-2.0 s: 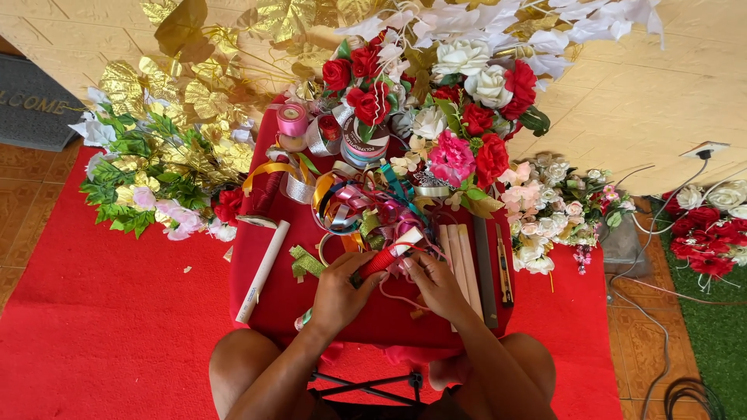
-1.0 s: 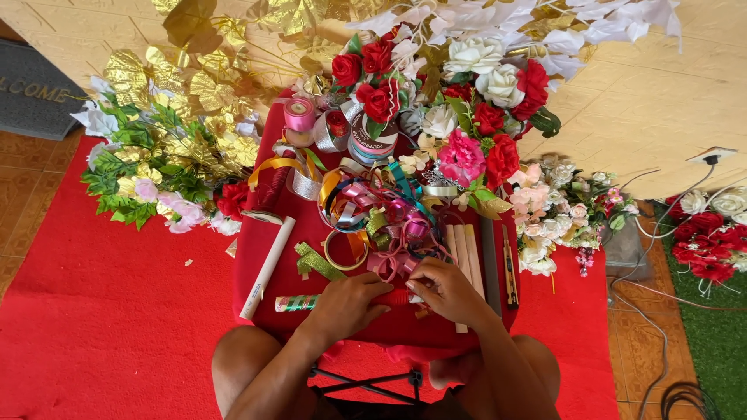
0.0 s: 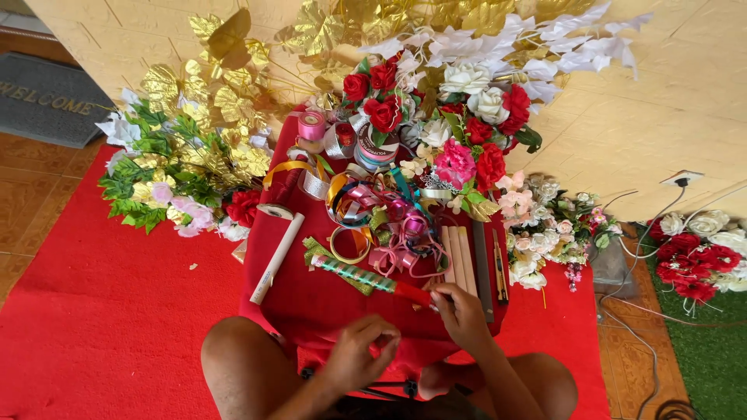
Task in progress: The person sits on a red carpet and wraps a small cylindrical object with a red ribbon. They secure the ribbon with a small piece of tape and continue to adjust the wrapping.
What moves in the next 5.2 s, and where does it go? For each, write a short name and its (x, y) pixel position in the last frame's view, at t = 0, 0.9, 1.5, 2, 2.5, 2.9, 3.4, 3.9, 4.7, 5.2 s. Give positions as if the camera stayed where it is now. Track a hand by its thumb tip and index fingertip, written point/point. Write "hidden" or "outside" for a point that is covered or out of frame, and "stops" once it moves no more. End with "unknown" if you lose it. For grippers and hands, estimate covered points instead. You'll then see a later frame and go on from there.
tube wrapped in green and red ribbon: (376, 281) (349, 343) (346, 340) (343, 337) (355, 326) (351, 332) (348, 344) (351, 345) (331, 345) (346, 385)
left hand: (398, 340)/(399, 341) (386, 368)/(392, 344) (386, 371)/(379, 340) (393, 371)/(383, 343) (390, 353)/(378, 334) (388, 359)/(376, 337) (387, 380)/(374, 355) (391, 377)/(382, 355) (389, 349)/(368, 334) (401, 362)/(382, 354)
right hand: (436, 296)/(427, 293) (406, 358)/(405, 358) (401, 356)/(401, 357) (398, 353)/(398, 355) (439, 336)/(417, 339) (402, 368)/(398, 359) (402, 356)/(404, 345) (404, 359)/(410, 346) (420, 346)/(420, 335) (403, 350)/(393, 341)

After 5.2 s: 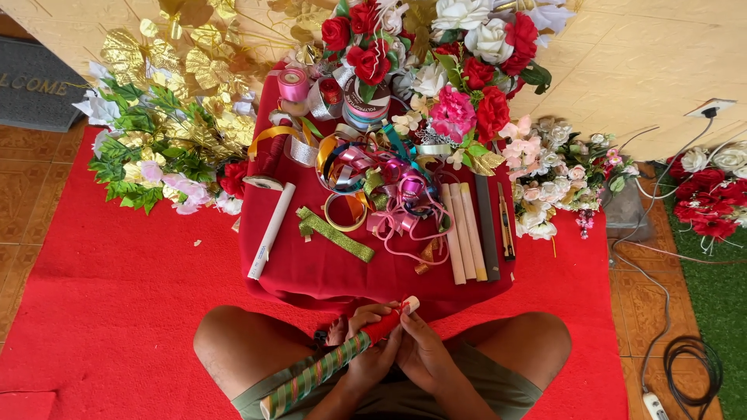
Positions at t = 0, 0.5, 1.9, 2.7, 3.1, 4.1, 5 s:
tube wrapped in green and red ribbon: (347, 351) (373, 362) (378, 325) (376, 323) (378, 325) (369, 326) (354, 328)
left hand: (400, 327)/(379, 321) (413, 340)/(398, 329) (403, 316)/(406, 313) (394, 307)/(402, 302) (402, 315)/(405, 304) (411, 326)/(414, 314) (413, 341)/(418, 339)
right hand: (403, 313)/(393, 305) (412, 315)/(403, 306) (406, 321)/(410, 310) (404, 321)/(409, 308) (406, 320)/(410, 307) (411, 328)/(416, 308) (426, 326)/(421, 317)

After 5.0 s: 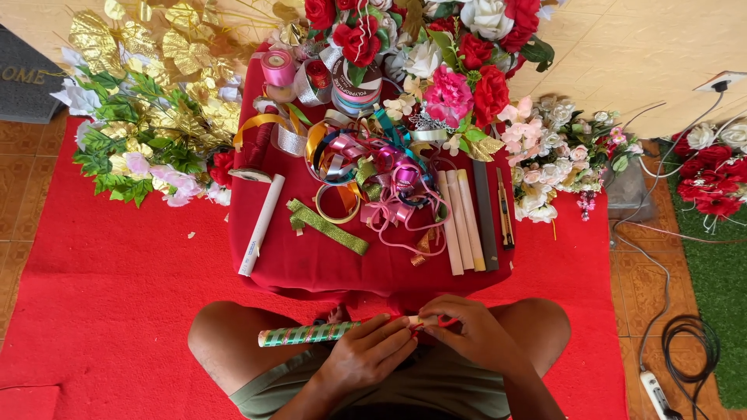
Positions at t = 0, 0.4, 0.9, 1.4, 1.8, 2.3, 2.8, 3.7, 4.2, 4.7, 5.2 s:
left hand: (409, 344)/(414, 342) (408, 348)/(410, 349) (405, 348)/(407, 349) (409, 349)/(407, 352) (412, 353)/(409, 354) (410, 351)/(407, 355) (407, 349)/(410, 349) (409, 345)/(410, 342) (396, 338)/(406, 335) (398, 332)/(402, 322) (397, 316)/(399, 301)
right hand: (423, 327)/(418, 317) (421, 333)/(418, 326) (420, 333)/(420, 325) (418, 334)/(420, 332) (417, 335)/(429, 333) (423, 334)/(418, 330) (418, 330)/(422, 331) (420, 322)/(420, 322) (429, 308)/(413, 302) (422, 333)/(406, 310) (421, 308)/(408, 291)

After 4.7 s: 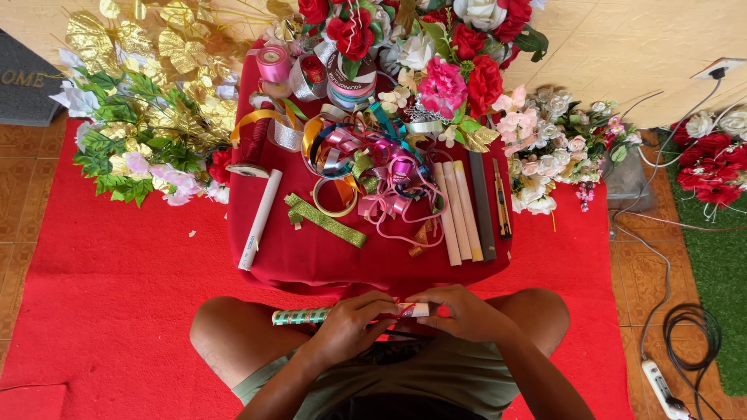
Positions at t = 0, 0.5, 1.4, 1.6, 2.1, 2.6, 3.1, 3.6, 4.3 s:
tube wrapped in green and red ribbon: (353, 313) (355, 311) (366, 284) (368, 285) (373, 292) (371, 292) (369, 287) (358, 282) (348, 279)
left hand: (394, 320)/(398, 310) (393, 305)/(395, 290) (387, 254)/(378, 243) (382, 252)/(377, 241) (383, 249)/(376, 244) (381, 251)/(372, 244) (380, 251)/(373, 244) (387, 248)/(386, 241) (380, 247)/(382, 238)
right hand: (418, 321)/(402, 299) (417, 297)/(404, 281) (399, 274)/(395, 259) (384, 272)/(384, 251) (375, 276)/(388, 245) (388, 273)/(389, 247) (395, 256)/(398, 245) (393, 261)/(403, 257) (394, 254)/(396, 245)

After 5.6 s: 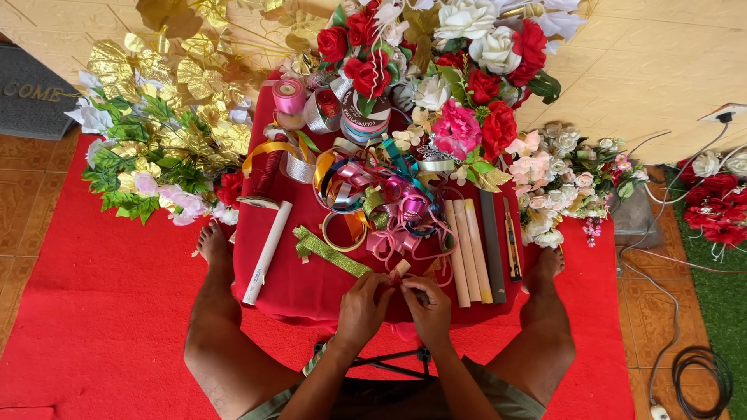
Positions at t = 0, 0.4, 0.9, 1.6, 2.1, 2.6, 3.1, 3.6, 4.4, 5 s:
left hand: (390, 289)/(389, 280) (391, 289)/(390, 280) (392, 289)/(392, 277) (389, 291)/(386, 262) (389, 290)/(393, 269) stops

